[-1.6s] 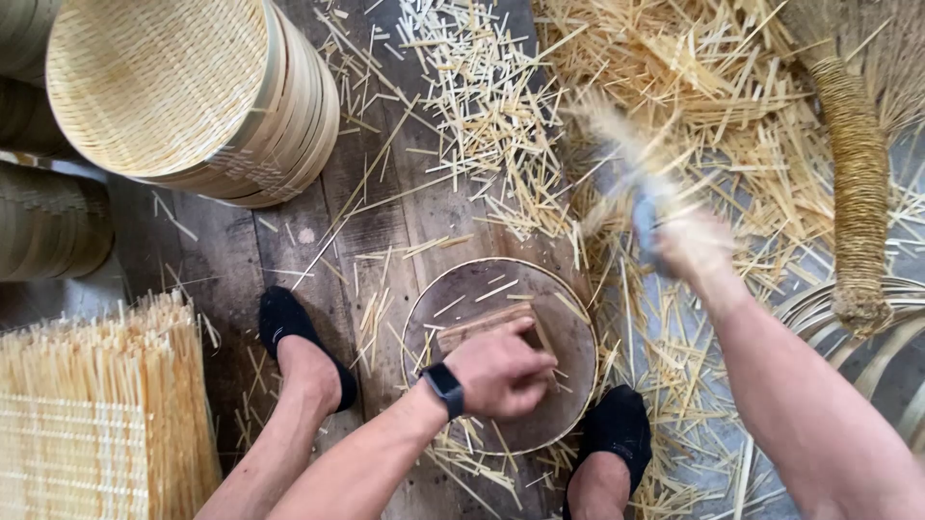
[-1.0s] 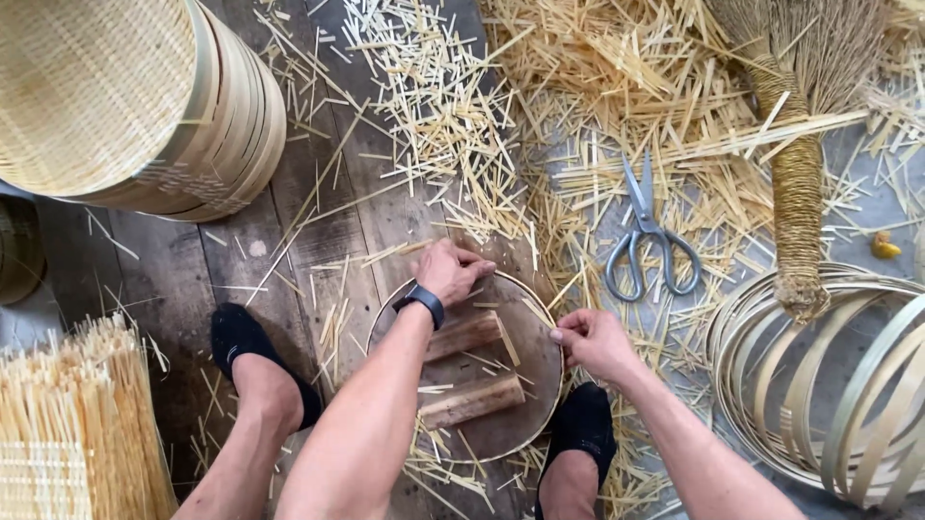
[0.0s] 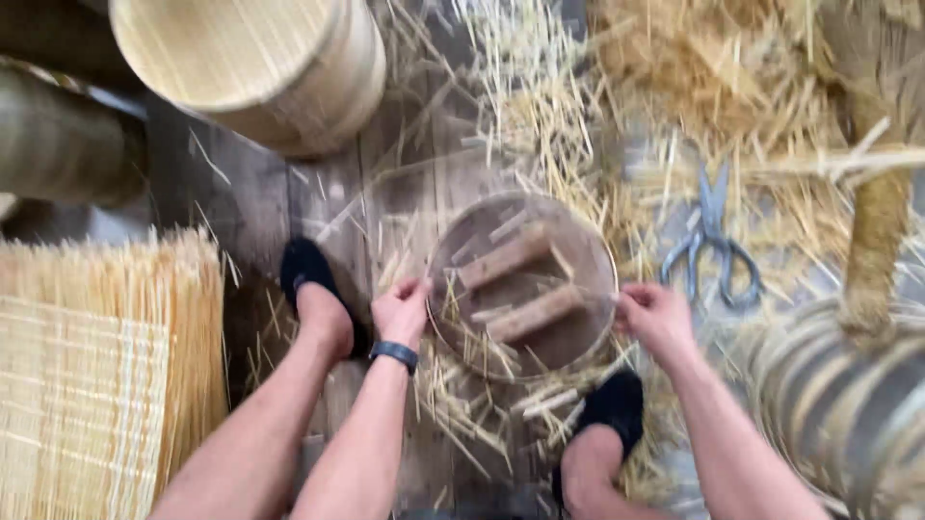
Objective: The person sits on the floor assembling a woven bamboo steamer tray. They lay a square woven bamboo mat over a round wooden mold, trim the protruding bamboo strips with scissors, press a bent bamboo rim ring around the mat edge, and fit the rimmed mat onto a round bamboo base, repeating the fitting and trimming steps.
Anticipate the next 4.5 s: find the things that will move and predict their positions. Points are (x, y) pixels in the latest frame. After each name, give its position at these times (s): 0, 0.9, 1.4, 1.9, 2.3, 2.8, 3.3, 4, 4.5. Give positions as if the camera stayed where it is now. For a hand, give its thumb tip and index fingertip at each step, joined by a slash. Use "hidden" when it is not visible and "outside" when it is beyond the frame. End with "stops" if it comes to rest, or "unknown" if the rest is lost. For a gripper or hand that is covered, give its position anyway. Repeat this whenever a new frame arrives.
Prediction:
round wooden mold: (522, 286) (518, 288) (493, 262) (588, 272) (577, 289) (527, 259) (480, 230) (551, 266) (554, 264)
round woven bamboo tray: (522, 286) (518, 288) (467, 257) (525, 206) (431, 206) (516, 256) (573, 279) outside outside
left hand: (426, 283)/(422, 283) (501, 379)/(497, 379) (462, 325)/(435, 297) (470, 240)/(472, 196) (301, 208)/(332, 254) (433, 309)/(436, 301) (465, 349)/(489, 327) (232, 61)/(241, 51) (237, 84)/(253, 75)
right hand: (616, 305)/(617, 304) (599, 331)/(603, 335) (500, 289)/(514, 252) (623, 306)/(622, 280) (598, 347)/(593, 334) (588, 375)/(577, 362) (604, 370)/(600, 361) (612, 357)/(605, 348) (609, 354)/(603, 349)

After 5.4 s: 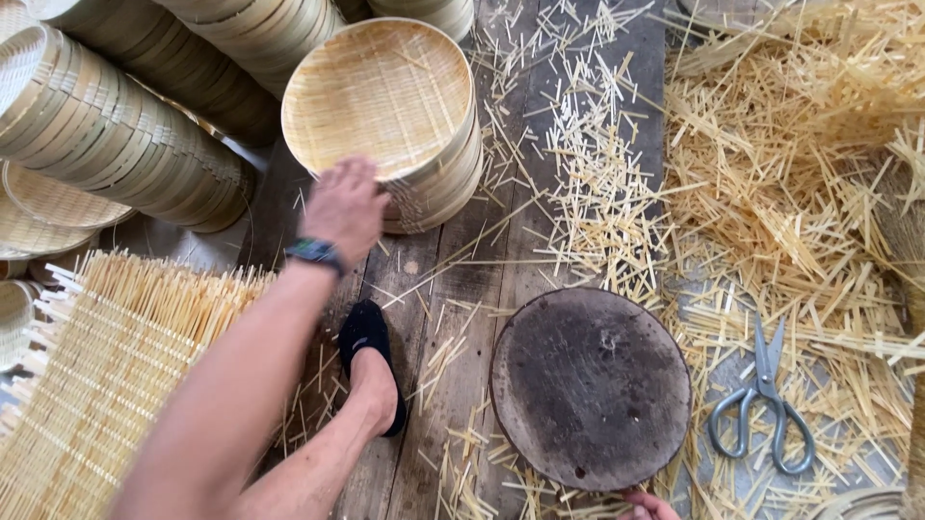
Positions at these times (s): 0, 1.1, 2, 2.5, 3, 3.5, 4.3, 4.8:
square woven bamboo mat: (101, 390) (445, 265) (602, 397) (609, 399) (627, 390) stops
bamboo rim ring: hidden hidden hidden hidden outside outside (749, 406) (684, 462)
left hand: (379, 190)/(367, 158) (484, 513)/(510, 485) (529, 397)/(494, 351) (532, 436)/(568, 384) (571, 465)/(614, 414) (586, 482)/(626, 415) (550, 308)/(566, 348) (544, 329)/(530, 370)
right hand: (637, 499)/(630, 494) (683, 446)/(663, 441) (654, 452)/(697, 427) (655, 449)/(696, 428) outside outside outside (854, 357)/(845, 410)

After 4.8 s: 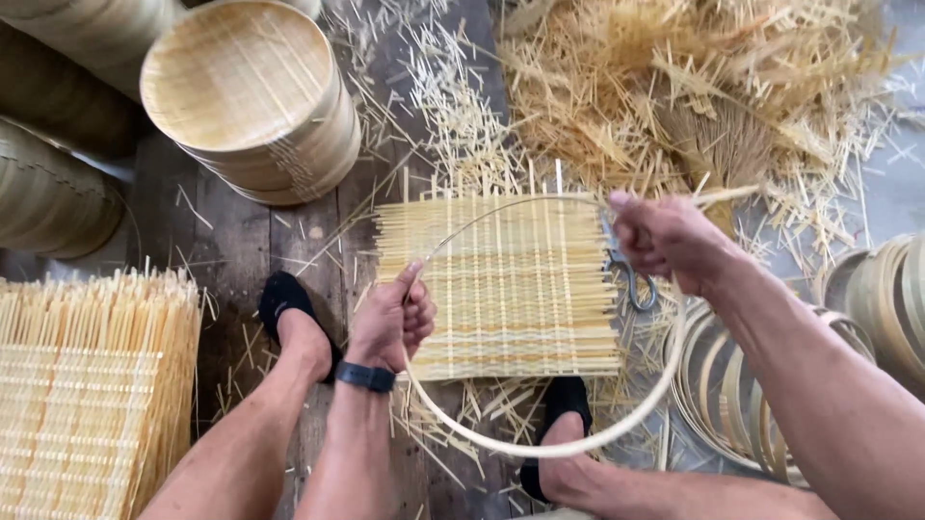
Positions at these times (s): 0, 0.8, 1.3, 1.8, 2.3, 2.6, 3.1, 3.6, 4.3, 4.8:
square woven bamboo mat: (499, 286) (499, 286) (499, 286) (499, 286) (499, 286) (499, 286) (483, 278) (494, 254) (481, 284) (477, 286)
bamboo rim ring: (542, 324) (509, 319) (478, 271) (475, 290) (480, 305) (477, 304) (479, 299) (490, 292) (475, 312) (474, 309)
left hand: (413, 263)/(411, 301) (393, 260)/(405, 280) (365, 263)/(382, 273) (393, 309)/(383, 304) (396, 313)/(386, 311) (396, 310)/(387, 309) (407, 295)/(393, 283) (461, 216)/(474, 211) (468, 231)/(457, 243) (463, 218)/(457, 235)
right hand: (619, 204)/(625, 243) (619, 252)/(589, 266) (582, 275)/(581, 256) (560, 291)/(563, 283) (557, 297)/(563, 291) (558, 296)/(564, 292) (523, 303)/(536, 274) (456, 378)/(456, 328) (535, 224)/(547, 237) (527, 234)/(527, 260)

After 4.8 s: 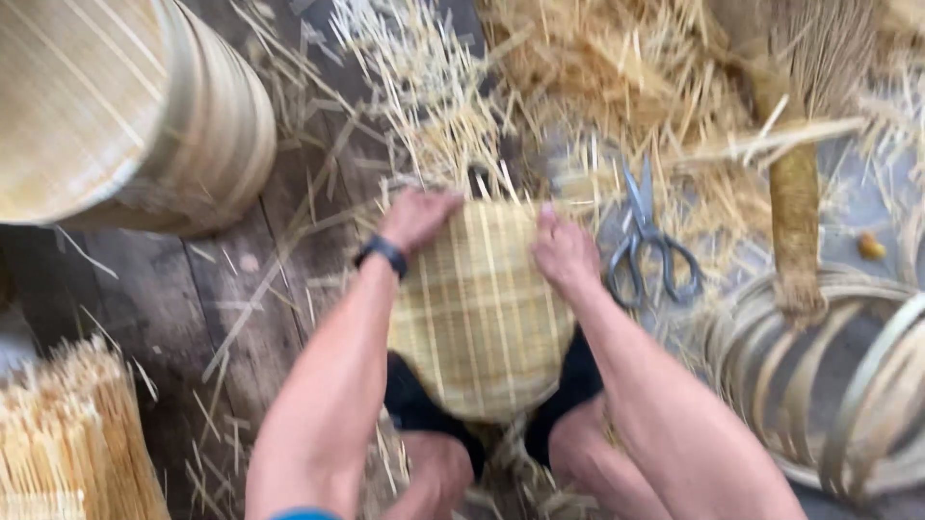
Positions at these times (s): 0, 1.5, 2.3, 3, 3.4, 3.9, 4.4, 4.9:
grey metal scissors: (647, 235) (647, 235) (647, 235) (647, 235) (646, 266) (672, 315) (598, 322) (600, 294)
round wooden mold: hidden hidden (494, 348) (498, 360) (490, 361) (470, 336) (474, 341) (469, 329)
square woven bamboo mat: (484, 308) (511, 322) (503, 368) (510, 390) (504, 383) (493, 360) (495, 368) (478, 358)
bamboo rim ring: (484, 311) (494, 294) hidden hidden hidden hidden hidden hidden
left hand: (459, 194)/(454, 212) (317, 324)/(343, 313) (501, 356)/(420, 350) (440, 315)/(366, 268) (435, 317)/(379, 266) (520, 339)/(457, 291) (518, 350)/(495, 293) (499, 366)/(506, 301)
right hand: (547, 209)/(548, 235) (674, 293)/(626, 297) (496, 335)/(462, 292) (644, 282)/(656, 265) (635, 321)/(666, 282) (638, 343)/(665, 337) (603, 330)/(623, 334) (600, 298)/(624, 276)

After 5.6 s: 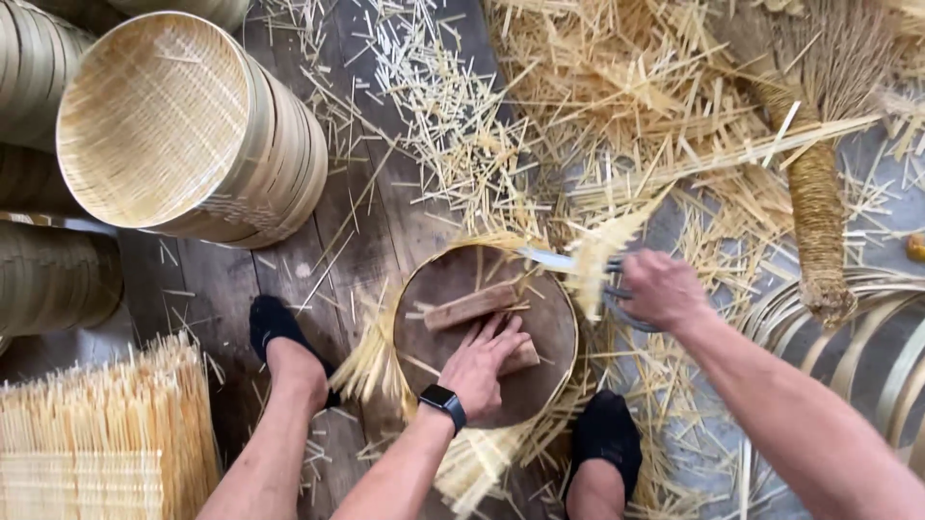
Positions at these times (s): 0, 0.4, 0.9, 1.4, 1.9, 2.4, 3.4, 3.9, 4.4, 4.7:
grey metal scissors: (585, 270) (575, 271) (598, 285) (580, 284) (593, 301) (590, 286) (595, 269) (583, 274) stops
round wooden mold: (484, 335) (484, 336) (488, 340) (493, 344) (494, 346) (488, 342) (492, 341) (495, 343) (491, 354) (495, 353)
square woven bamboo mat: (474, 347) (471, 345) (472, 347) (478, 339) (481, 334) (488, 328) (492, 338) (495, 343) (491, 354) (495, 353)
left hand: (489, 374)/(523, 326) (493, 391)/(526, 341) (523, 299)/(435, 306) (543, 348)/(466, 296) (535, 384)/(493, 299) (494, 397)/(513, 315) (538, 380)/(513, 363) (520, 399)/(498, 384) (501, 409)/(476, 397) (490, 443)/(480, 397)
right hand: (629, 284)/(642, 279) (613, 272)/(616, 260) (623, 294)/(621, 262) (610, 305)/(625, 268) (604, 281)/(623, 281) (628, 285)/(635, 276) (615, 296)/(629, 259) (615, 286)/(600, 263) (618, 293)/(612, 282) (614, 282)/(625, 274)

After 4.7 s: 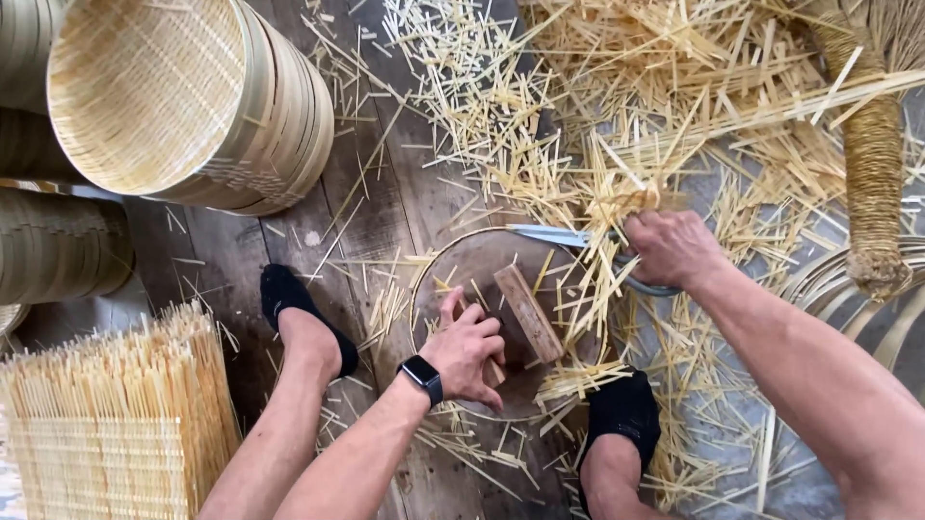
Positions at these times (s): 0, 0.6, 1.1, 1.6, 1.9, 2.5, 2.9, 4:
grey metal scissors: (600, 243) (630, 198) (635, 270) (593, 255) (652, 219) (707, 263) stops
left hand: (503, 412)/(493, 367) (466, 372)/(492, 359) (553, 354)/(539, 316) (546, 386)/(542, 347) (551, 386)/(544, 345) (522, 315)/(516, 303) (521, 235)/(503, 237) (413, 305)/(415, 313)
right hand: (637, 249)/(648, 241) (637, 214)/(654, 217) (639, 297)/(675, 267) (627, 263)/(641, 249) (652, 254)/(683, 255) (686, 289)/(724, 297) (598, 316)/(606, 312) (616, 323)/(622, 311)

